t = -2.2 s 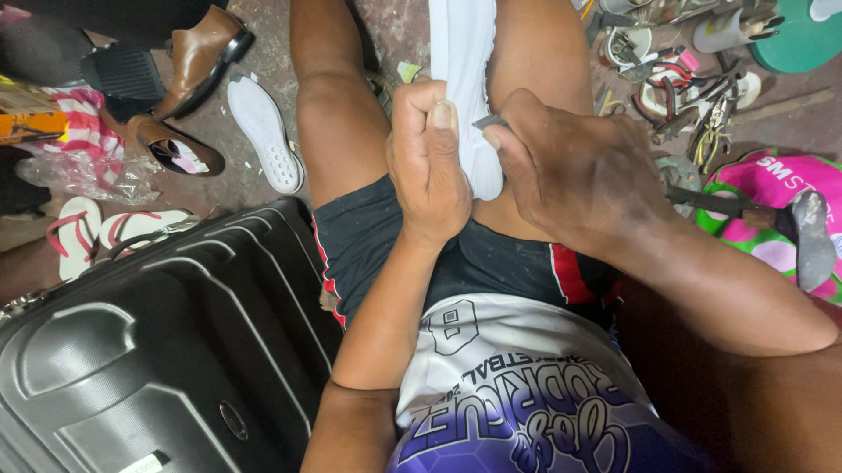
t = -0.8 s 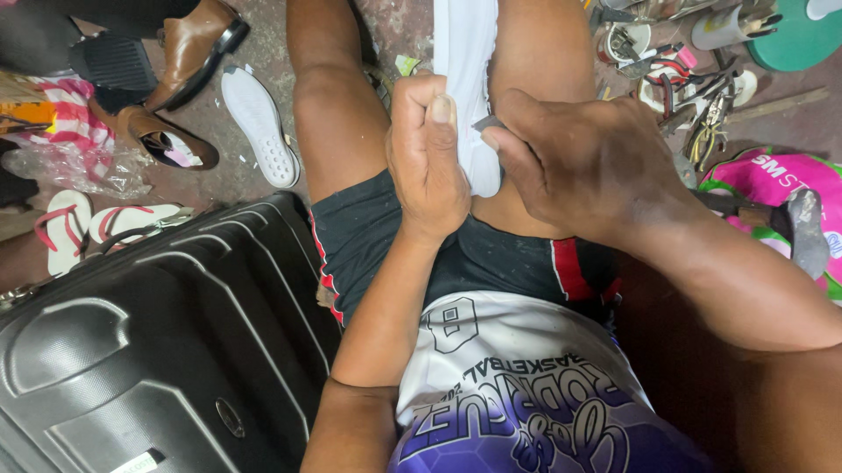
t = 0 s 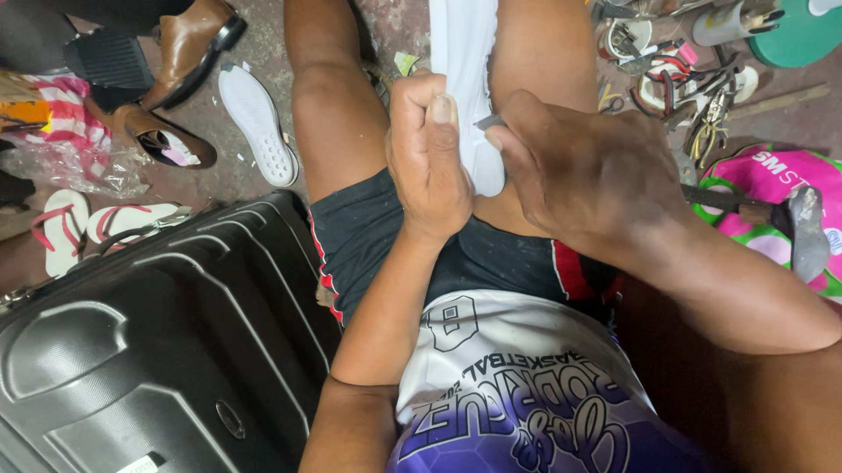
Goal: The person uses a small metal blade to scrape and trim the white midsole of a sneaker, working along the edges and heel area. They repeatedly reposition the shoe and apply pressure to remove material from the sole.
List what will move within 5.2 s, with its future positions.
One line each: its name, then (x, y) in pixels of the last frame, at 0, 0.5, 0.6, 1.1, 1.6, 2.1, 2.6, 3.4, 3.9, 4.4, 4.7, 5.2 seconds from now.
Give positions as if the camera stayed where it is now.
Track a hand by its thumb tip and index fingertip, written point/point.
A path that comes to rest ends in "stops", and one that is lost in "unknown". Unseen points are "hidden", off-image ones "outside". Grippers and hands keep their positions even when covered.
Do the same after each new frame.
right hand: (494, 140)/(529, 146) (495, 145)/(514, 128) (499, 146)/(518, 133) (497, 142)/(531, 142) (496, 139)/(522, 128) (494, 145)/(518, 125) (499, 141)/(513, 126) (510, 151)/(540, 141) (501, 146)/(503, 109) (501, 144)/(492, 94) (501, 146)/(507, 114) (506, 150)/(491, 121)

